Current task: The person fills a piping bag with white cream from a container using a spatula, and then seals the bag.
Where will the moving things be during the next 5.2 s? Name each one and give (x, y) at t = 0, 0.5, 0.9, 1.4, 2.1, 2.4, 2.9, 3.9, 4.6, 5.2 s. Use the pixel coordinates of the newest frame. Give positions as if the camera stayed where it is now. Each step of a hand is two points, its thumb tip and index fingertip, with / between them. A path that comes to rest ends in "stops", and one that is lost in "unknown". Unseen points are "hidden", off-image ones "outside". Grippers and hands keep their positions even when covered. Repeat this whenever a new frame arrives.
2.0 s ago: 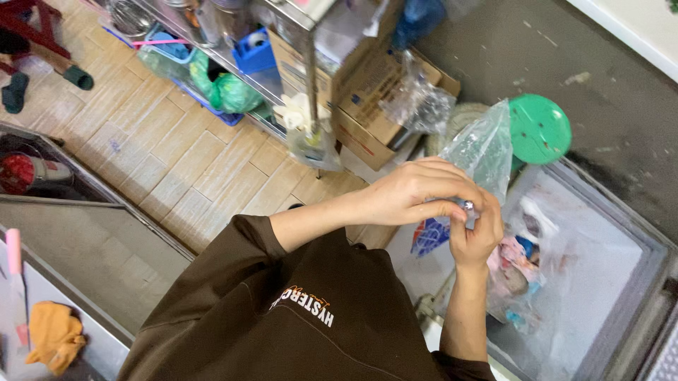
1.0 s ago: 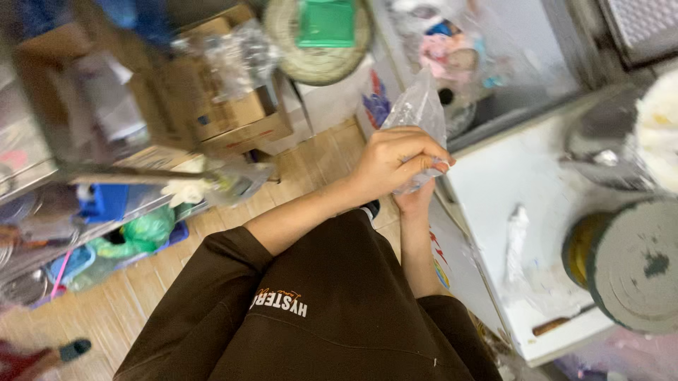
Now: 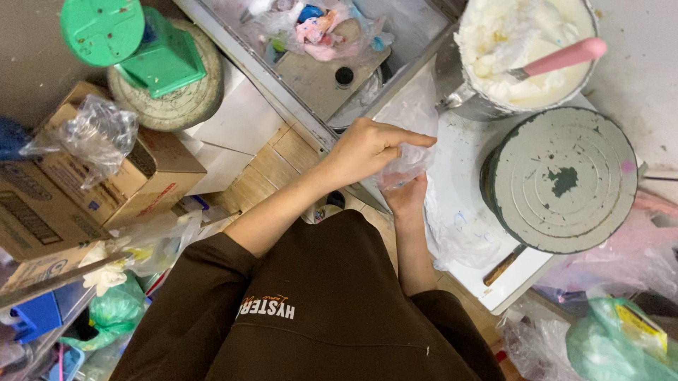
clean clear piping bag: (408, 132) (405, 136) (394, 136) (240, 185) (265, 255) (250, 247) (266, 206) (375, 188) (405, 208) (486, 225)
small metal piping tip: hidden hidden hidden (370, 154) (73, 215) (155, 194) (275, 164) hidden hidden (403, 241)
left hand: (395, 148)/(424, 142) (423, 131)/(426, 115) (402, 114)/(413, 113) (178, 178)/(198, 178) (214, 258)/(226, 252) (199, 258)/(211, 249) (179, 217)/(200, 199) (358, 177)/(364, 171) (368, 174)/(385, 179) (395, 231)/(418, 206)
right hand: (416, 158)/(403, 141) (415, 151)/(397, 135) (413, 152)/(396, 136) (380, 156)/(377, 148) (23, 265)/(19, 248) outside (261, 179)/(259, 169) (358, 203)/(365, 166) (365, 229)/(395, 208) (482, 232)/(465, 226)

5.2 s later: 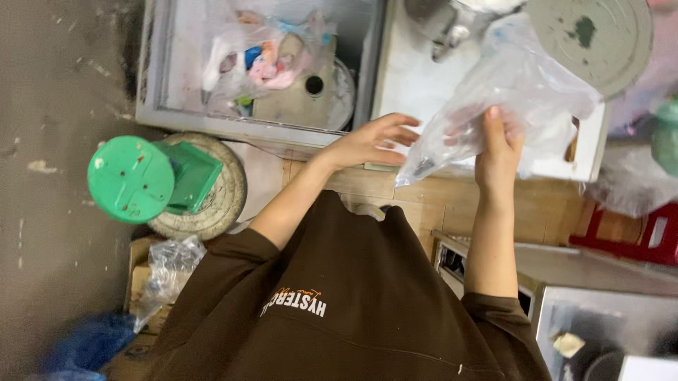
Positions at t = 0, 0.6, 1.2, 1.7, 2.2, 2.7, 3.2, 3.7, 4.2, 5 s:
clean clear piping bag: (498, 101) (671, 129) outside outside outside (653, 138) (585, 53) (570, 35) stops
small metal piping tip: (422, 169) (597, 189) (654, 234) (626, 211) (609, 222) (582, 213) (552, 99) (538, 87) stops
piping bag with white cream: (513, 118) (513, 118) (513, 118) (513, 118) (513, 118) (513, 118) (513, 118) (513, 118) (518, 114) (472, 150)
left hand: (403, 163)/(416, 126) (524, 203)/(545, 171) (578, 239)/(588, 202) (570, 209)/(577, 174) (557, 215)/(571, 164) (538, 200)/(534, 159) (374, 170)/(378, 175) (436, 177)/(432, 173) (488, 144)/(480, 145) (422, 168)/(429, 167)
right hand: (491, 108)/(472, 114) (620, 118)/(587, 128) (668, 163)/(628, 163) (633, 143)/(607, 132) (643, 131)/(614, 138) (602, 122)/(585, 129) (593, 20)/(593, 23) (532, 158)/(535, 157) (513, 229)/(514, 224) (450, 185)/(449, 176)

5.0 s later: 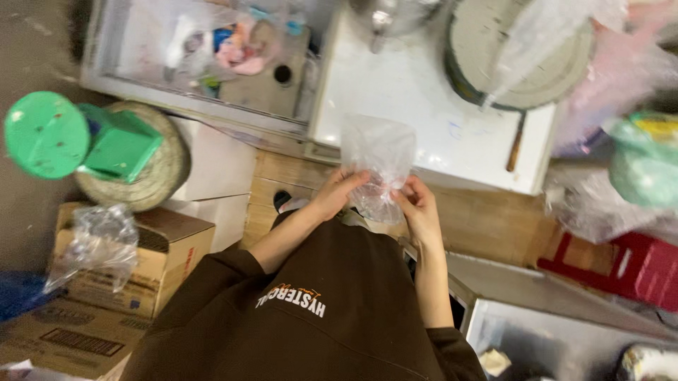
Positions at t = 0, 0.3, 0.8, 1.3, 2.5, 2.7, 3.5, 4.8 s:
piping bag with white cream: (376, 169) (253, 127) (50, 87) outside outside outside outside (102, 27)
left hand: (367, 174)/(376, 173) (275, 131)/(294, 123) (157, 100)/(180, 78) (129, 109)/(171, 91) (114, 174)/(128, 162) (120, 146)/(192, 116) (205, 56)/(231, 35) (202, 79)/(225, 68)
right hand: (394, 195)/(396, 185) (382, 155)/(373, 162) (324, 116)/(276, 120) (276, 120)/(256, 111) (273, 84)/(189, 89) (316, 88)/(234, 79) (315, 56)/(263, 46) (421, 14)/outside

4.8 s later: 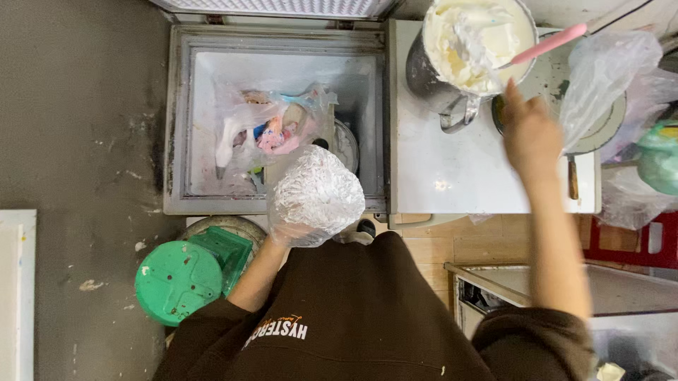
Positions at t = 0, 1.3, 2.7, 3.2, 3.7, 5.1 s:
piping bag with white cream: (316, 196) (229, 174) (226, 155) (219, 150) (234, 160) (280, 124)
white plastic spatula: (492, 74) (352, 112) (314, 135) (315, 136) (322, 136) (251, 115)
left hand: (308, 186)/(316, 168) (229, 168)/(229, 157) (224, 147)/(225, 142) (223, 145)/(224, 140) (242, 156)/(244, 150) (311, 121)/(310, 107)
right hand: (513, 110)/(512, 81) (390, 148)/(390, 133) (317, 148)/(315, 153) (324, 147)/(321, 148) (334, 151)/(330, 158) (308, 114)/(321, 117)

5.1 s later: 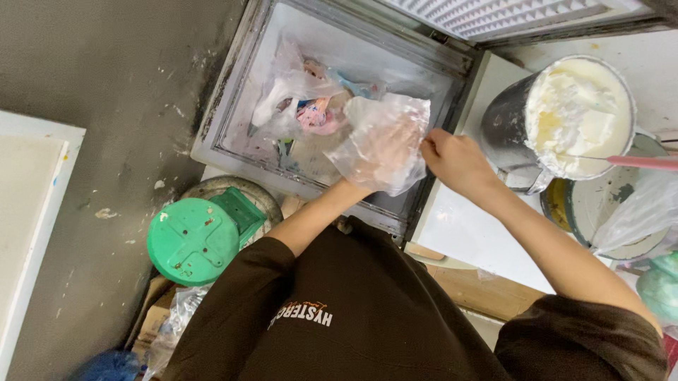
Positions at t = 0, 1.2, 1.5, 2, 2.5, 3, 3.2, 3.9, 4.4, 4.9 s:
piping bag with white cream: (381, 143) (227, 126) (201, 169) (199, 166) (194, 160) hidden hidden hidden hidden (252, 144)
white plastic spatula: (408, 143) (373, 137) (359, 111) (338, 88) (340, 99) (363, 118) (376, 133) (372, 132) (360, 110) (359, 116)
left hand: (413, 146)/(416, 134) (220, 119)/(214, 111) (217, 133)/(214, 128) (219, 163)/(218, 161) (221, 168)/(219, 165) unknown
right hand: (426, 143)/(432, 148) (384, 141)/(387, 142) (351, 133)/(356, 129) (325, 102)/(333, 99) (330, 120)/(335, 121) (365, 140)/(367, 134) (390, 144)/(390, 140) (389, 137)/(386, 133) (358, 123)/(360, 122) (358, 128)/(358, 129)

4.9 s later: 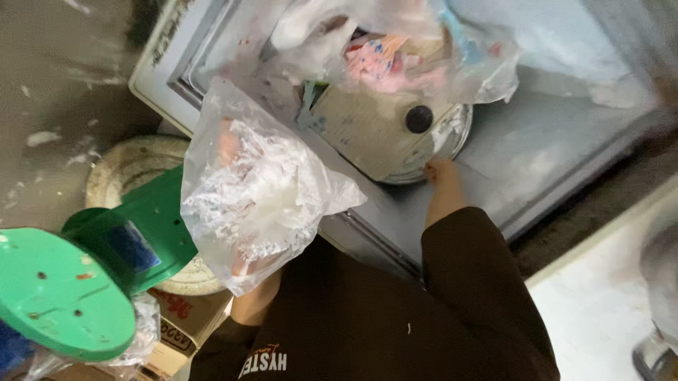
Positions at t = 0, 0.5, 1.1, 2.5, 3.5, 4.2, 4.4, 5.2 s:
piping bag with white cream: (263, 190) (313, 261) outside outside outside outside outside outside
white plastic spatula: (440, 143) (463, 222) outside outside (555, 295) hidden hidden hidden
steel mixing bowl of cream with pink spatula: (662, 286) (662, 286) (662, 286) (662, 286) (662, 286) outside outside (368, 169)
left hand: (269, 243)/(263, 218) (350, 276)/(332, 209) outside/(628, 329) outside outside unknown
right hand: (434, 161)/(434, 163) (466, 236)/(464, 241) outside unknown

